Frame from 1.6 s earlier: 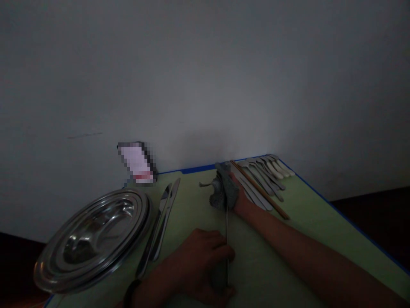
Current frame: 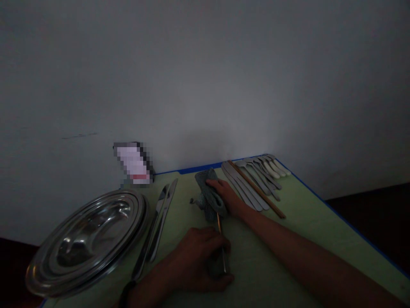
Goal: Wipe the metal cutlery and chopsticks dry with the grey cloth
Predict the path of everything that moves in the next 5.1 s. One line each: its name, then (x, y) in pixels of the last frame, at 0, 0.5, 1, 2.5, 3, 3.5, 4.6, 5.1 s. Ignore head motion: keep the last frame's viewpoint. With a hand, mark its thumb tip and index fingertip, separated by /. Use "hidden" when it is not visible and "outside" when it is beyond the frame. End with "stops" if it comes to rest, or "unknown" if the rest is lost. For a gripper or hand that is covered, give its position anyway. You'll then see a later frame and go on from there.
grey cloth: (210, 193) (205, 199) (218, 188) hidden (226, 186) (210, 193) (210, 193) (205, 196)
metal table knife: (218, 221) (212, 215) (222, 220) (216, 209) (219, 209) (211, 204) (212, 199) (205, 182)
left hand: (228, 285)/(229, 257) (220, 254)/(224, 234) (222, 282)/(223, 262) (211, 242)/(219, 229) (217, 242)/(225, 220) (212, 230)/(222, 231) (214, 229)/(215, 226) (207, 215)/(195, 214)
right hand: (207, 180)/(205, 186) (202, 188)/(200, 193) (220, 171)/(214, 177) unknown

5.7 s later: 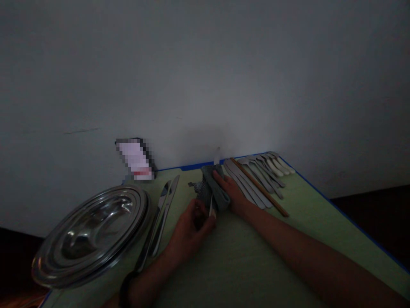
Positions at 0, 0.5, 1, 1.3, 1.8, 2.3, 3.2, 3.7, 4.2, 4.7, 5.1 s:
grey cloth: (212, 188) (211, 189) (212, 187) (211, 187) (219, 182) (207, 191) (192, 200) stops
metal table knife: (213, 190) (212, 195) (218, 207) (215, 212) (221, 216) (202, 204) (213, 185) (242, 189) (242, 188) (240, 189) (237, 189)
left hand: (215, 216)/(205, 216) (218, 225)/(211, 218) (221, 229)/(225, 218) (212, 264)/(226, 274) (224, 286)/(208, 293) (210, 242)/(213, 263) (219, 230)/(221, 222) (215, 228)/(220, 219) (215, 229)/(218, 230) stops
right hand: (213, 172)/(208, 182) (212, 173)/(207, 182) (215, 171)/(209, 178) (218, 171)/(211, 176) (227, 167)/(219, 171) (214, 174)/(208, 177) (213, 170)/(210, 182) (242, 176)/(247, 179) (242, 180)/(240, 170) (243, 182)/(241, 172) (241, 177)/(239, 172)

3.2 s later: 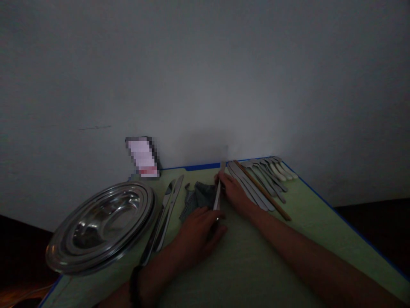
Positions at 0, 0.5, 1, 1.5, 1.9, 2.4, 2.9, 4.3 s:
metal table knife: (220, 184) (246, 191) (246, 190) (244, 191) (241, 191) (237, 192) (233, 192) (248, 198)
left hand: (224, 228)/(225, 221) (219, 226)/(225, 219) (219, 228)/(223, 229) (219, 227)/(223, 229) (219, 228)/(223, 229) (219, 229)/(223, 229) (219, 228)/(223, 230) (176, 221)/(179, 211)
right hand: (219, 171)/(216, 182) (247, 179)/(252, 182) (246, 182)/(245, 173) (247, 184)/(245, 174) (245, 180)/(243, 174) (242, 180)/(239, 171) (234, 185)/(234, 176) (209, 206)/(210, 198)

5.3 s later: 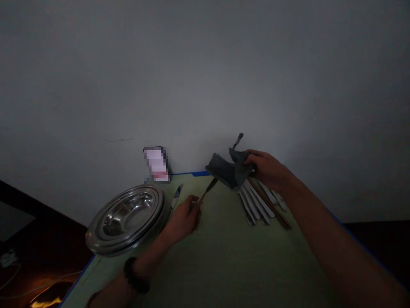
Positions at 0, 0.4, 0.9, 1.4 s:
grey cloth: (231, 169) (218, 170) hidden hidden
metal table knife: (202, 197) (194, 190) (189, 187) (191, 186)
left hand: (201, 204)/(202, 207) (196, 197)/(200, 199) stops

